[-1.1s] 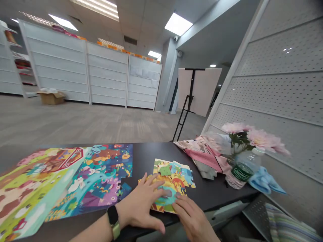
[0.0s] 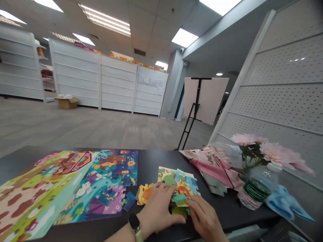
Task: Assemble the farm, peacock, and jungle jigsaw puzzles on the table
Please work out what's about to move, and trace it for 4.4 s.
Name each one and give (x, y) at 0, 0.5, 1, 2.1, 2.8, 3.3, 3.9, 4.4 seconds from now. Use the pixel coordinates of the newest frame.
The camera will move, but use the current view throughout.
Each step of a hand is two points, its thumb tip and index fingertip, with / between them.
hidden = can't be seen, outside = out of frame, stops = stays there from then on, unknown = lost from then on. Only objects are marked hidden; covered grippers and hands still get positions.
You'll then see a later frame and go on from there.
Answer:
left hand: (184, 225)/(178, 188) (157, 206)/(162, 200) (161, 200)/(167, 193) (171, 176)/(166, 166) (160, 161)/(161, 165) (179, 195)/(176, 171) (175, 179)/(173, 170) (181, 230)/(174, 187)
right hand: (194, 207)/(185, 204) (188, 198)/(178, 188) (173, 233)/(166, 235) (178, 169)/(182, 173) (190, 157)/(188, 166) (189, 167)/(189, 171) (186, 188)/(181, 191) (172, 194)/(169, 184)

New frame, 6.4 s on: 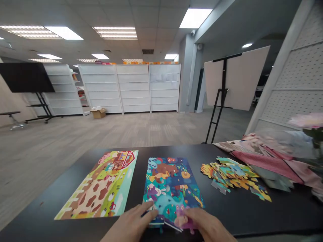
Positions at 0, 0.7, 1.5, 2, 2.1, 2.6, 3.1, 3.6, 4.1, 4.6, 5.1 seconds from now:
dark blue animal jigsaw puzzle: (171, 187) (171, 185) (170, 192) (166, 187) (167, 188) (168, 189) (163, 184) (167, 195) (158, 184) (160, 182) (155, 180)
left hand: (141, 223)/(160, 212) (158, 231)/(167, 226) outside/(163, 224) (151, 218)/(166, 208) (147, 214)/(164, 200) outside/(159, 224) (150, 208)/(159, 203) outside/(164, 231) (160, 215)/(163, 211) (150, 194)/(161, 188) (158, 198)/(163, 189)
right hand: (195, 224)/(178, 215) (172, 228)/(162, 211) (187, 238)/(168, 219) (180, 211)/(166, 189) (178, 235)/(165, 200) (184, 226)/(172, 219) (174, 203)/(166, 187) (189, 232)/(175, 225) (179, 203)/(170, 198) (188, 190)/(180, 183) (168, 187)/(160, 188)

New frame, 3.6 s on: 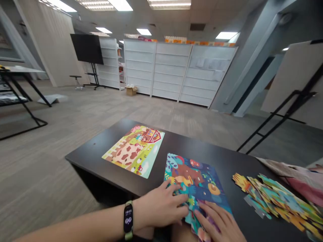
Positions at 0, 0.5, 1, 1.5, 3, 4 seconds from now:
dark blue animal jigsaw puzzle: (193, 185) (185, 171) (187, 171) (182, 166) (182, 179) (188, 173)
left hand: (185, 223)/(183, 212) (182, 198)/(186, 196) (175, 176)/(187, 176) (183, 183)/(190, 178) (195, 219)/(196, 208) (187, 155)/(183, 153)
right hand: (206, 227)/(194, 213) (204, 198)/(194, 188) (216, 191)/(208, 180) (193, 178)/(184, 175) unknown

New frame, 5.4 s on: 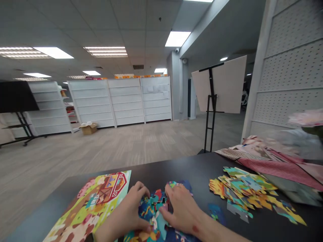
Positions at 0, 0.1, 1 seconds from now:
dark blue animal jigsaw puzzle: (159, 212) (159, 215) (166, 219)
left hand: (149, 225)/(149, 200) (146, 211)/(147, 195) outside/(151, 205)
right hand: (164, 205)/(166, 197) (167, 195)/(169, 193) outside/(168, 221)

